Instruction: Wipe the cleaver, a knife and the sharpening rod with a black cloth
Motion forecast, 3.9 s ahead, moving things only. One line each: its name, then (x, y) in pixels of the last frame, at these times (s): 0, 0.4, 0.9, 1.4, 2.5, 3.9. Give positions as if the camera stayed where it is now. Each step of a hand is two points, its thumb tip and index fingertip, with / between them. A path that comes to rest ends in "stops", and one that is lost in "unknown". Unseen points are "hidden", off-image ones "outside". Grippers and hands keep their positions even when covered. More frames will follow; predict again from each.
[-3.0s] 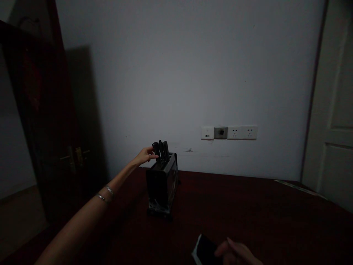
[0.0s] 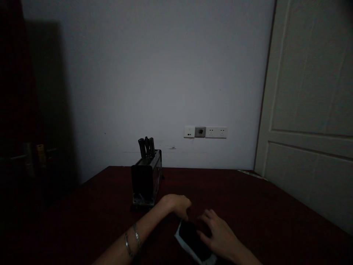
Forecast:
black and white folded cloth: (194, 241) (195, 242) (206, 211) (204, 204) hidden outside
left hand: (185, 222)/(189, 215) (188, 233)/(188, 225) (195, 211)/(200, 200) (203, 203)/(203, 201) (190, 194)/(192, 195) (197, 199)/(197, 201)
right hand: (199, 233)/(197, 222) (201, 235)/(199, 233) (210, 199)/(209, 205) (203, 209)/(204, 197) unknown

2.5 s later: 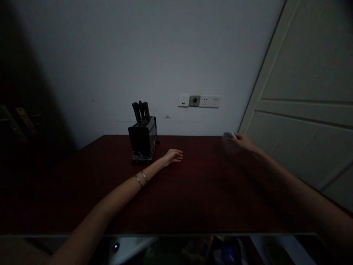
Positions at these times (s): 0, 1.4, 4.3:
black and white folded cloth: hidden (255, 185) (211, 198)
black knife block with knives: (143, 139) (143, 139) (181, 135)

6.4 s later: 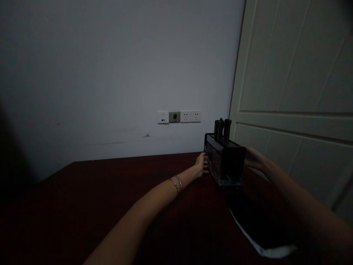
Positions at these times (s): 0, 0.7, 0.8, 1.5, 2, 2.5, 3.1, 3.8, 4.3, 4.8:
left hand: (206, 154)/(209, 158) (148, 164)/(147, 163) (144, 167)/(143, 166) (144, 179)/(144, 172) unknown
right hand: (237, 149)/(235, 149) (182, 147)/(179, 145) (171, 158)/(169, 155) (171, 179)/(173, 172) (172, 180)/(173, 172) (172, 180)/(172, 172) (171, 180)/(172, 172) (171, 178)/(171, 171) (241, 195)/(236, 192) (251, 205)/(256, 204)

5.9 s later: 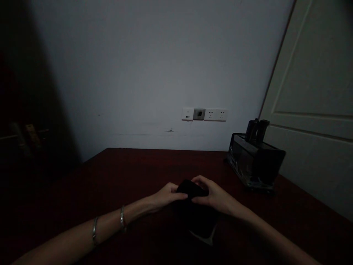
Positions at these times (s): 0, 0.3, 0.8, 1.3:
black and white folded cloth: (197, 209) (152, 210) (129, 210) (128, 212)
left hand: (188, 198)/(187, 201) (146, 195)/(147, 198) (109, 203)/(117, 184) (131, 226)/(143, 206)
right hand: (194, 200)/(191, 186) (193, 203)/(192, 197) (197, 206)/(193, 198) (199, 208)/(195, 202)

